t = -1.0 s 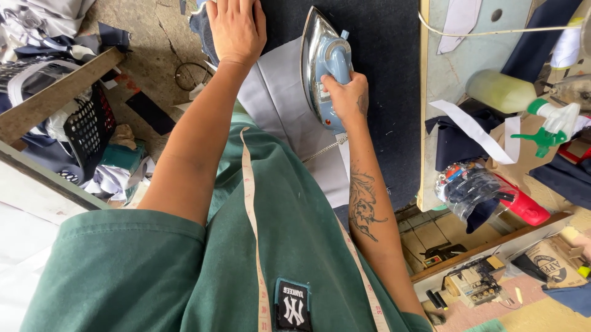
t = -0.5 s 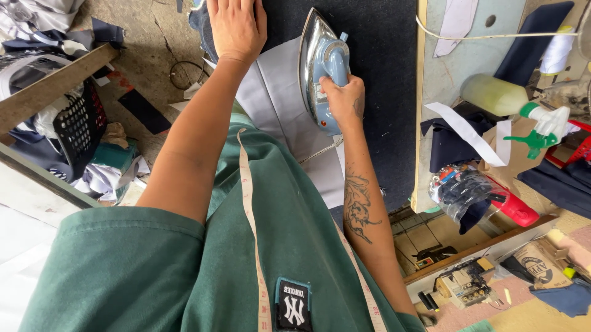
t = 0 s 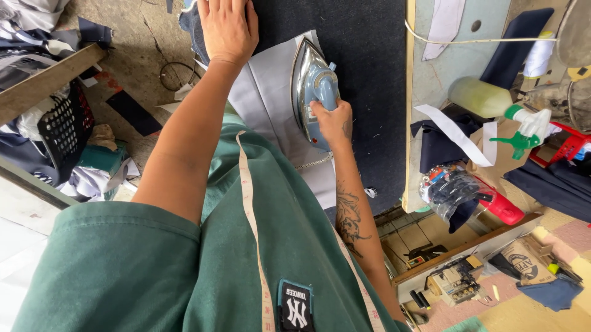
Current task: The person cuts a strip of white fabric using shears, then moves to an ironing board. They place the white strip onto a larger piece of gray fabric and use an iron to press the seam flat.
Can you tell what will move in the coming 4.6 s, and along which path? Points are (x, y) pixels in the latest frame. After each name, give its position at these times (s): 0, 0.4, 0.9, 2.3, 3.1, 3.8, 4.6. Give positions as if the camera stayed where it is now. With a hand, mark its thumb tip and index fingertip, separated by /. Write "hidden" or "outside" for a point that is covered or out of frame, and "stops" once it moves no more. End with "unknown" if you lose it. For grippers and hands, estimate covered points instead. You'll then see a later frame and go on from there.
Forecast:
blue and chrome clothes iron: (315, 94) (318, 81) (379, 117) (315, 293) (346, 279) (383, 282) (388, 276)
right hand: (313, 102)/(313, 111) (317, 88)/(318, 99) (383, 119)/(379, 129) (316, 294)/(309, 302) (345, 284)/(339, 290) (398, 299)/(375, 286) (400, 288)/(380, 290)

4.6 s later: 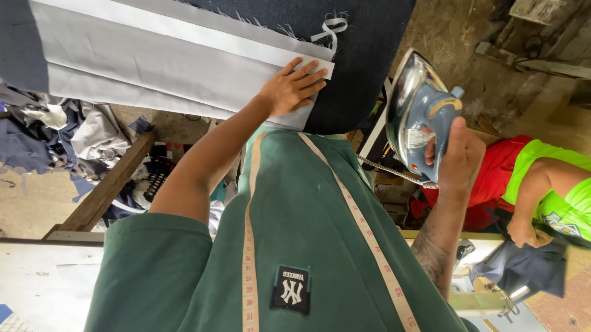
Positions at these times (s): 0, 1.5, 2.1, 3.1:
blue and chrome clothes iron: (422, 118) (401, 114) (403, 121) (369, 100)
left hand: (314, 101)/(327, 83) (373, 84)/(394, 75) (298, 107)/(312, 76) (312, 97)/(317, 63)
right hand: (460, 119)/(427, 149) (416, 110)/(408, 146) (429, 110)/(411, 135) (367, 102)/(391, 121)

